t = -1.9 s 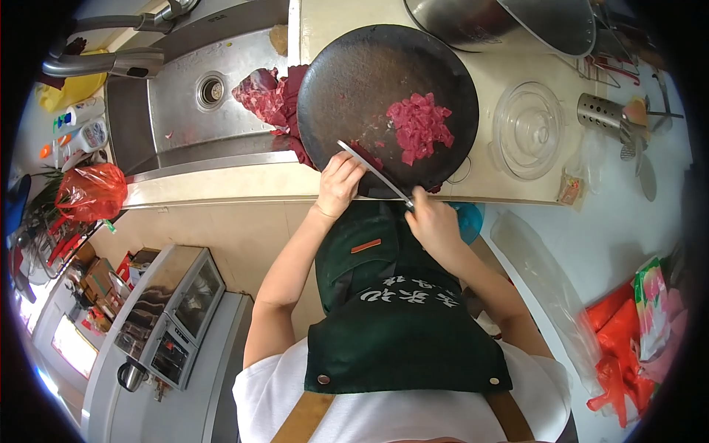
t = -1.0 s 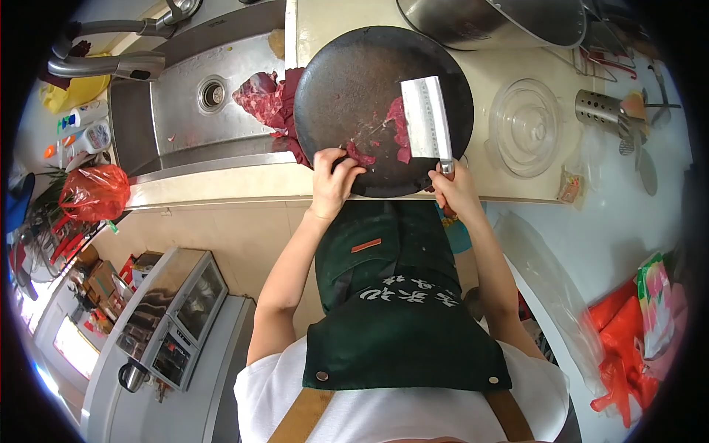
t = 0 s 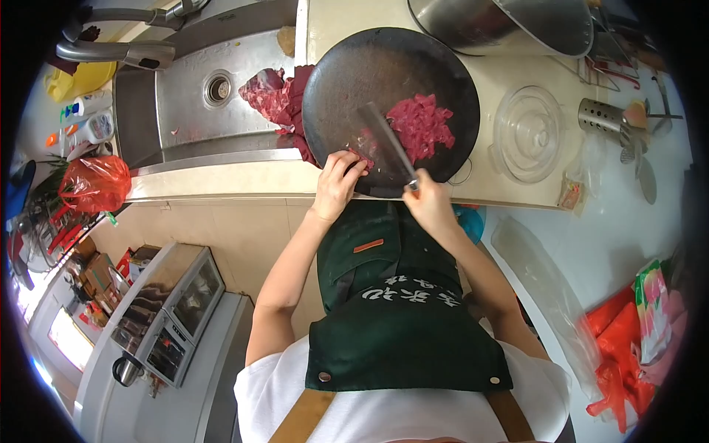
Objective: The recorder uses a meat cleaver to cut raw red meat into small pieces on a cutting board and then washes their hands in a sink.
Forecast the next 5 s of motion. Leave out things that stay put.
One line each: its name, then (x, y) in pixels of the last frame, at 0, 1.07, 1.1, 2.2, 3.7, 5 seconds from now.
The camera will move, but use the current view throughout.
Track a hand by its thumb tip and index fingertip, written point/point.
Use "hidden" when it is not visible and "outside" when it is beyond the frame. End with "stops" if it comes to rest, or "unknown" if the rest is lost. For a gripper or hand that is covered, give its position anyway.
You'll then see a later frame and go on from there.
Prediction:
meat cleaver: (385, 142) (475, 139) (475, 143) (487, 145) (471, 154) (445, 139)
pile of sliced red meat: (421, 126) (418, 124) (419, 123) outside hidden hidden
marbled piece of raw red meat: hidden hidden hidden hidden (307, 99) (388, 123)
left hand: (358, 176)/(363, 163) (399, 138)/(401, 126) (405, 141)/(404, 124) outside (312, 111)/(285, 101) (390, 163)/(391, 142)
right hand: (405, 188)/(414, 181) (462, 185)/(467, 186) (464, 187)/(468, 188) (484, 201)/(493, 199) (460, 195)/(469, 196) (447, 190)/(459, 191)

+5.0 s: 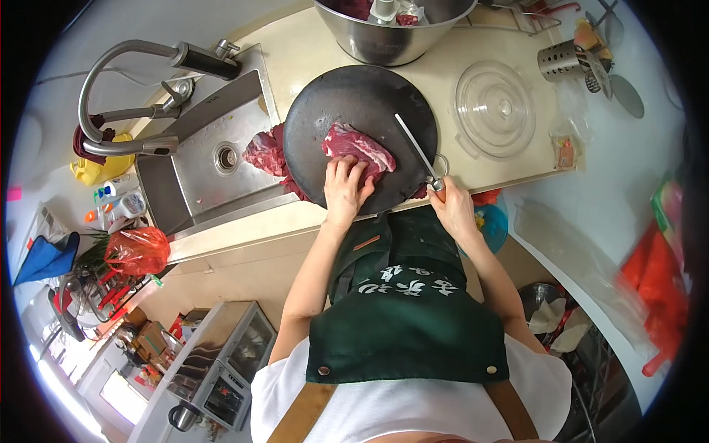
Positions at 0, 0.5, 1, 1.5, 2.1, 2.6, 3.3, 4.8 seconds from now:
meat cleaver: (415, 146) (394, 156) (382, 154) (421, 142) (421, 143) (399, 132) (361, 138) (370, 112)
marbled piece of raw red meat: (359, 150) (356, 146) (359, 153) (371, 171) (364, 150) (373, 158) (358, 147) (358, 151)
left hand: (373, 182)/(366, 164) (377, 177)/(374, 163) (356, 160)/(349, 151) (354, 169)/(349, 153) (362, 189)/(355, 172) (374, 169)/(357, 158) (343, 141)/(332, 128) (353, 143)/(351, 134)
right hand: (432, 191)/(444, 189) (416, 195)/(428, 191) (411, 196)/(421, 190) (431, 189)/(442, 189) (435, 191)/(446, 192) (418, 177)/(428, 174) (378, 190)/(391, 183) (380, 159)/(394, 160)

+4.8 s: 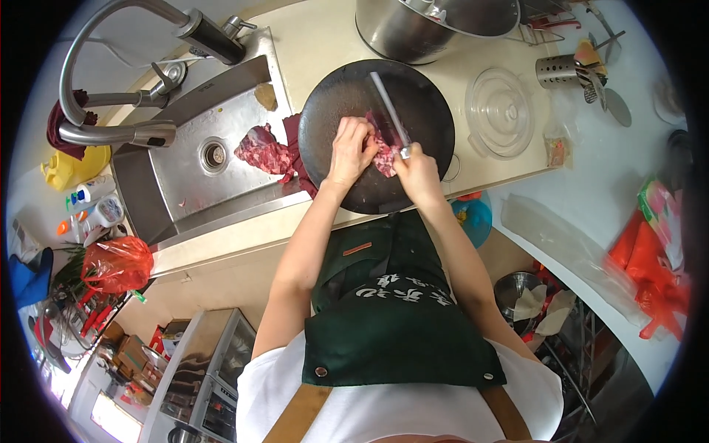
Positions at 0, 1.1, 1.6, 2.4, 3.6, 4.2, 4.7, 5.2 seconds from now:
meat cleaver: (388, 109) (392, 155) (388, 153) (374, 126) (428, 172) (446, 164) (449, 164) (395, 158)
marbled piece of raw red meat: (380, 148) (380, 137) (379, 133) (372, 128) (382, 119) (382, 119) (393, 133) (361, 190)
long strip of raw red meat: hidden hidden hidden hidden (350, 153) (358, 69) stops
left hand: (371, 140)/(372, 131) (387, 167)/(389, 156) (384, 163)/(385, 154) (359, 123)/(353, 113) (343, 161)/(331, 140) (342, 89)/(343, 65) (371, 151)/(374, 124) (392, 175)/(391, 159)
right hand: (397, 157)/(411, 158) (409, 196)/(421, 194) (402, 190)/(415, 186) (396, 168)/(408, 166) (444, 213)/(452, 209) (461, 207)/(469, 204) (461, 206)/(469, 205) (429, 193)/(438, 185)

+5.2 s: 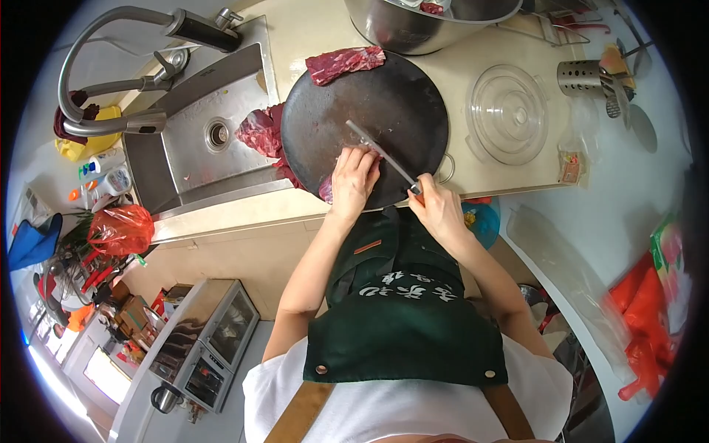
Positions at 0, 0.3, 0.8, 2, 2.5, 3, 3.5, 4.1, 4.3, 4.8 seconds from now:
meat cleaver: (380, 153) (372, 159) (358, 144) (361, 151) (348, 137) (374, 166) (365, 160) (393, 142) (368, 162) (345, 143)
marbled piece of raw red meat: (335, 184) (337, 183) (337, 181) (336, 181) (336, 180) (332, 183) (332, 182) (358, 160) (352, 165) (334, 179)
right hand: (413, 193)/(423, 186) (409, 206)/(418, 196) (398, 189)/(408, 181) (396, 196)/(408, 187) (388, 183)/(397, 179) (409, 213)/(419, 201) (400, 204)/(410, 191) (413, 191)/(425, 185) (403, 206)/(415, 197) (383, 188)/(395, 178)

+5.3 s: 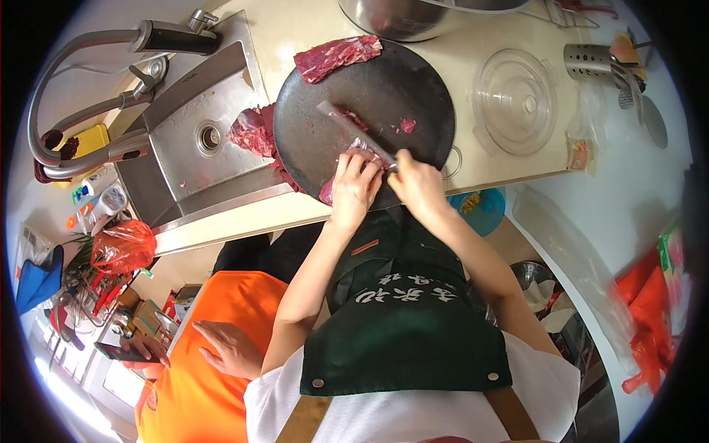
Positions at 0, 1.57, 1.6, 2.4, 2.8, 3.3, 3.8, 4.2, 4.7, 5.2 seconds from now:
meat cleaver: (356, 133) (382, 149) (374, 158) (386, 176) (377, 169) (363, 158) (358, 157) (368, 168) (349, 150) (378, 126)
marbled piece of raw red meat: (349, 169) (363, 158) (361, 162) (359, 159) (357, 161) (355, 162) (354, 166) (353, 168) (354, 162) (354, 159)
left hand: (379, 178)/(381, 162) (371, 176)/(372, 164) (371, 176)/(372, 164) (368, 177)/(371, 164) (365, 173)/(366, 161) (365, 172)/(366, 158) (362, 170)/(358, 157) stops
right hand: (396, 173)/(406, 167) (416, 193)/(426, 185) (412, 199)/(423, 189) (416, 216)/(425, 201) (409, 207)/(418, 196) (398, 197)/(408, 185) (403, 195)/(413, 182) (407, 205)/(414, 190) (394, 190)/(403, 179) (409, 170)/(418, 166)

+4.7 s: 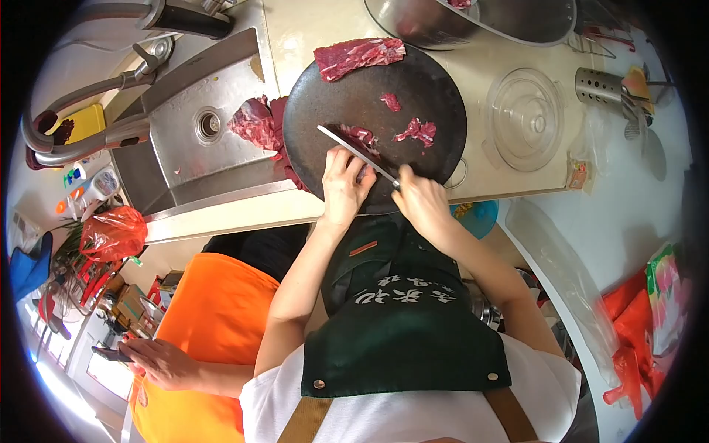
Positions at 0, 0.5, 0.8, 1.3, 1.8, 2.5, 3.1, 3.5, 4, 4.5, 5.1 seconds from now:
meat cleaver: (357, 152) (388, 130) (362, 161) (337, 144) (357, 158) (361, 161) (368, 167) (340, 148) (358, 162) (329, 146) (371, 173)
marbled piece of raw red meat: (361, 165) (362, 162) (358, 169) (359, 171) (358, 169) (360, 172) (359, 172) (363, 170) (357, 175) stops
right hand: (398, 195)/(408, 185) (415, 177)/(424, 173) (404, 204)/(415, 191) (387, 190)/(395, 176) (398, 202)/(407, 187) (403, 204)/(411, 192) (406, 208)/(416, 197) (384, 187)/(394, 176) (399, 205)/(409, 193) (380, 192)/(390, 178) (405, 212)/(415, 201)

